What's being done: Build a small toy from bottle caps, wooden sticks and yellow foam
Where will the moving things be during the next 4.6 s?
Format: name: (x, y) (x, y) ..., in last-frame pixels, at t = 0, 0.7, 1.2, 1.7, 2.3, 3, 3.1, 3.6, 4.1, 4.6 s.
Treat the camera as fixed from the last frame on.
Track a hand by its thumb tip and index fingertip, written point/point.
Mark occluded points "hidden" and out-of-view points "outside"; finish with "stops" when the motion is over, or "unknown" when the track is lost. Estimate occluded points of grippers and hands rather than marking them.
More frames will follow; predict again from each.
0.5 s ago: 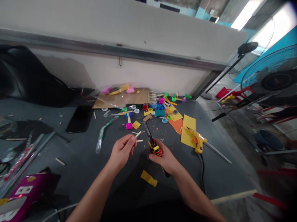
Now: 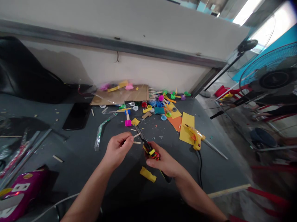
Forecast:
black pliers with yellow and red handles: (151, 152) (151, 151) (150, 151) (150, 151) (150, 151) (150, 151) (151, 149) (154, 147) (145, 156) (146, 156)
short wooden stick: (136, 136) (137, 135) (137, 135) (136, 135) (137, 136) (137, 135) (138, 134) (143, 132) hidden hidden
short wooden stick: (136, 142) (137, 142) (137, 141) (136, 141) (137, 141) (137, 141) (137, 140) (131, 133) stops
left hand: (132, 137)/(128, 149) (131, 139)/(127, 147) (131, 139)/(129, 146) (132, 138)/(129, 146) (132, 139)/(129, 145) (132, 138)/(129, 145) (133, 137)/(130, 144) (126, 132)/(127, 129) (128, 138)/(132, 142) (129, 138)/(131, 142)
right hand: (147, 163)/(143, 150) (147, 164)/(145, 153) (149, 163)/(144, 152) (150, 164)/(145, 153) (149, 163)/(144, 152) (148, 162)/(143, 152) (149, 158)/(145, 149) (151, 157)/(148, 147) (147, 166)/(143, 144) (145, 167)/(141, 145)

